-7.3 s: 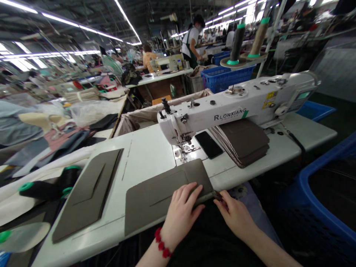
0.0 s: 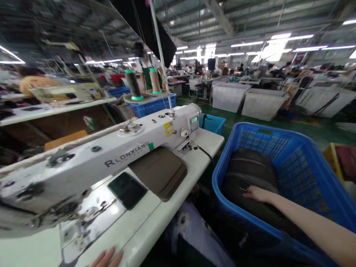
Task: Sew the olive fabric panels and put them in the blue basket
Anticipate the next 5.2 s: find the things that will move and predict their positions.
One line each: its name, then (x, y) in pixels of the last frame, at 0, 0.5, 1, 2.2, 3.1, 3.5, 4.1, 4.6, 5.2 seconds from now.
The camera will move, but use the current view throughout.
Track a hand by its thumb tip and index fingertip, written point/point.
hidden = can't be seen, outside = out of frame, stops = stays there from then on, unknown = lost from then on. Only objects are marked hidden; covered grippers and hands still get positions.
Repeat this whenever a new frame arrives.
olive fabric panel: (257, 202) (228, 194) outside outside outside outside outside outside (19, 256)
small thread snips: hidden (265, 190) outside (88, 258) stops
right hand: (243, 195)/(249, 198) (241, 192)/(231, 183) outside (100, 249)/(74, 249) (99, 248)/(77, 248) (98, 249)/(76, 248) (98, 249)/(76, 248) (99, 249)/(75, 249) (102, 246)/(77, 248)

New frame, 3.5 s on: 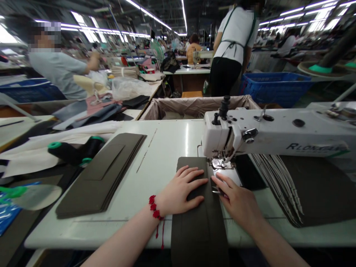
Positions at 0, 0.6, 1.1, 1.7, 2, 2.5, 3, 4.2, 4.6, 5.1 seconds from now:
olive fabric panel: (197, 210) (197, 191) (195, 171) (193, 155) (192, 148) (191, 142) (192, 143) (172, 216) (184, 231) (185, 235)
small thread snips: (218, 191) (217, 191) (217, 191) (217, 192) (218, 192) (217, 193) (218, 191) outside outside (253, 259)
left hand: (202, 199)/(209, 180) (202, 195)/(208, 180) (201, 191)/(208, 179) (201, 190)/(208, 177) (200, 187)/(206, 174) (201, 184)/(204, 166) (200, 185)/(202, 164) (175, 222)/(177, 200) (200, 237)/(204, 211) (247, 254)/(248, 253)
right hand: (223, 192)/(213, 177) (223, 192)/(213, 177) (223, 193)/(212, 178) (226, 193)/(213, 178) (226, 193)/(213, 178) (226, 193)/(213, 178) (224, 192)/(213, 178) outside outside outside

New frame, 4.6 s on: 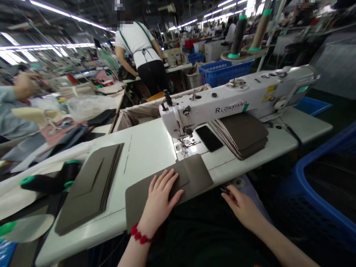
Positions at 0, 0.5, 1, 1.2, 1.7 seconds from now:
olive fabric panel: (169, 191) (168, 191) (176, 185) stops
small thread snips: (225, 191) (217, 187) (223, 182) (226, 182) (222, 183)
left hand: (181, 191)/(180, 173) (209, 184)/(210, 184) (165, 180)/(164, 168) (167, 186)/(159, 168) (167, 186)/(161, 172)
right hand: (224, 194)/(226, 196) (218, 193)/(218, 194) (225, 186)/(225, 192) (224, 186)/(226, 191) (221, 184)/(223, 189)

